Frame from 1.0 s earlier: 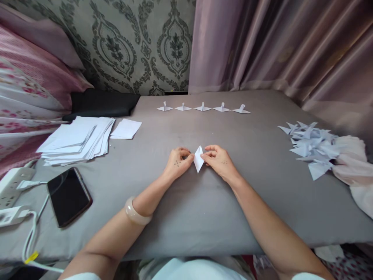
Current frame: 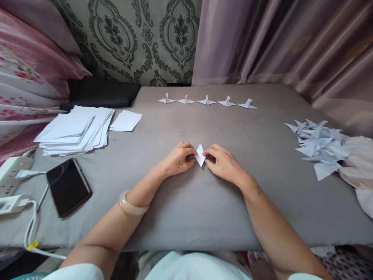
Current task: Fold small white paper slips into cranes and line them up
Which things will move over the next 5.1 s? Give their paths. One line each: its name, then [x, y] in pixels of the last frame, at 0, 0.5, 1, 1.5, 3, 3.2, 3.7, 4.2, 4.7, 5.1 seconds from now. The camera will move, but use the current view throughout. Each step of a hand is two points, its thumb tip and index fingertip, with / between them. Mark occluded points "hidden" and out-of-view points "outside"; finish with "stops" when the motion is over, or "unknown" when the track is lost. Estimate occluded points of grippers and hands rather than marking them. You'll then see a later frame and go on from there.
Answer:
left hand: [192, 159]/[199, 157] [195, 154]/[196, 157] [196, 153]/[192, 157] [196, 154]/[194, 157] [192, 163]/[201, 160] [193, 163]/[200, 160] [202, 168]/[202, 158] [201, 167]/[200, 164] [200, 167]/[198, 163] [193, 158]/[195, 153]
right hand: [209, 159]/[203, 158] [205, 154]/[204, 158] [204, 152]/[206, 157] [203, 153]/[206, 157] [206, 164]/[199, 158] [207, 166]/[198, 160] [209, 157]/[200, 151] [203, 159]/[197, 154] [201, 152]/[199, 149] [199, 157]/[201, 151]

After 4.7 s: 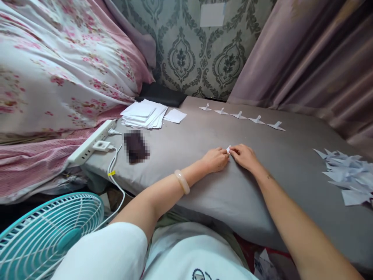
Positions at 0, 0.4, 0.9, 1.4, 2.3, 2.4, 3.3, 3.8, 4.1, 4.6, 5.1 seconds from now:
left hand: [230, 161]/[227, 160] [224, 154]/[226, 151] [223, 154]/[228, 154] [226, 150]/[227, 151] [228, 149]/[224, 151] [226, 149]/[226, 150] [218, 141]/[222, 143] [244, 119]/[243, 108] [217, 137]/[222, 132] [216, 139]/[221, 134] [225, 148]/[229, 145]
right hand: [230, 151]/[228, 150] [229, 154]/[231, 151] [235, 157]/[230, 154] [231, 152]/[229, 152] [233, 152]/[231, 153] [236, 153]/[232, 151] [235, 152]/[232, 150] [233, 151]/[232, 152] [233, 152]/[232, 151] [243, 148]/[239, 144] [234, 151]/[231, 149]

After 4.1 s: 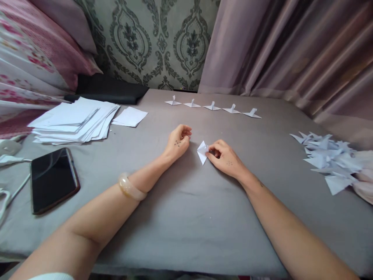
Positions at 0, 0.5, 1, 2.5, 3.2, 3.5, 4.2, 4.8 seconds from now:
left hand: [186, 138]/[192, 131] [185, 141]/[191, 133] [198, 151]/[203, 147] [207, 155]/[206, 157] [206, 155]/[206, 156] stops
right hand: [209, 154]/[208, 153] [221, 147]/[215, 142] [210, 153]/[206, 150] [213, 153]/[209, 152] [207, 147]/[207, 154] [207, 148]/[207, 154] [207, 153]/[209, 156] [209, 154]/[211, 157]

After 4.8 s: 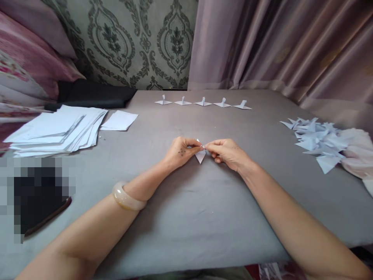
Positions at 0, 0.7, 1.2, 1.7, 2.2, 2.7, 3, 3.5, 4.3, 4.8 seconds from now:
white paper crane: [200, 153] [201, 152] [195, 143] [192, 141] [198, 143] [197, 150] stops
left hand: [203, 148]/[203, 149] [202, 147]/[203, 149] [192, 141]/[193, 138] [180, 139]/[190, 131] [190, 148]/[194, 148] [198, 148]/[198, 142] [198, 148]/[198, 148] stops
right hand: [204, 148]/[206, 151] [206, 147]/[209, 150] [209, 143]/[207, 146] [200, 152]/[198, 152] [210, 146]/[204, 141] [203, 146]/[200, 149] [206, 148]/[202, 146] [204, 150]/[200, 149] [200, 148]/[202, 151] [203, 149]/[204, 152]

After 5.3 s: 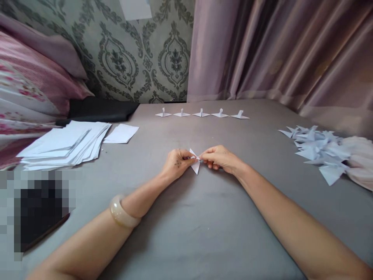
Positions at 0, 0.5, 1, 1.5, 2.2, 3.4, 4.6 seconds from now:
white paper crane: [195, 162] [192, 158] [190, 158] [192, 158] [195, 155] [233, 120] [234, 120]
left hand: [197, 159]/[197, 161] [192, 153]/[192, 155] [190, 153]/[191, 155] [192, 156]/[192, 153] [189, 155]/[190, 158] [183, 151]/[188, 150] [183, 151]/[188, 150]
right hand: [200, 159]/[202, 161] [203, 152]/[203, 156] [195, 154]/[192, 152] [198, 151]/[193, 151] [205, 157]/[198, 156] [237, 120]/[237, 122] [235, 121]/[236, 123]

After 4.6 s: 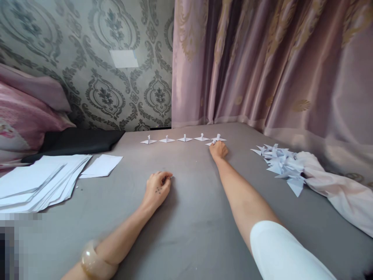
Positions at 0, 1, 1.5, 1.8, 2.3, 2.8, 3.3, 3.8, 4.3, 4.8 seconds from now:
small white paper slip: [101, 166] [101, 166] [101, 166] [105, 162] [103, 164] [155, 177] [179, 204] [177, 197] [177, 195] [179, 195]
left hand: [168, 178]/[173, 177] [162, 179]/[166, 176] [99, 169]/[104, 166] [118, 165]/[107, 158] [107, 168]/[104, 166] [150, 165]/[152, 164] [171, 187]/[171, 181] [174, 209]/[169, 214] [169, 200]/[162, 208] [169, 204]/[176, 203]
right hand: [214, 144]/[215, 145] [204, 180]/[202, 177] [202, 178]/[201, 175] [201, 177]/[201, 173] [202, 177]/[201, 173] [198, 184]/[199, 164] [196, 201]/[189, 207] [188, 200]/[189, 202] [189, 190]/[196, 197] [193, 191]/[195, 190]

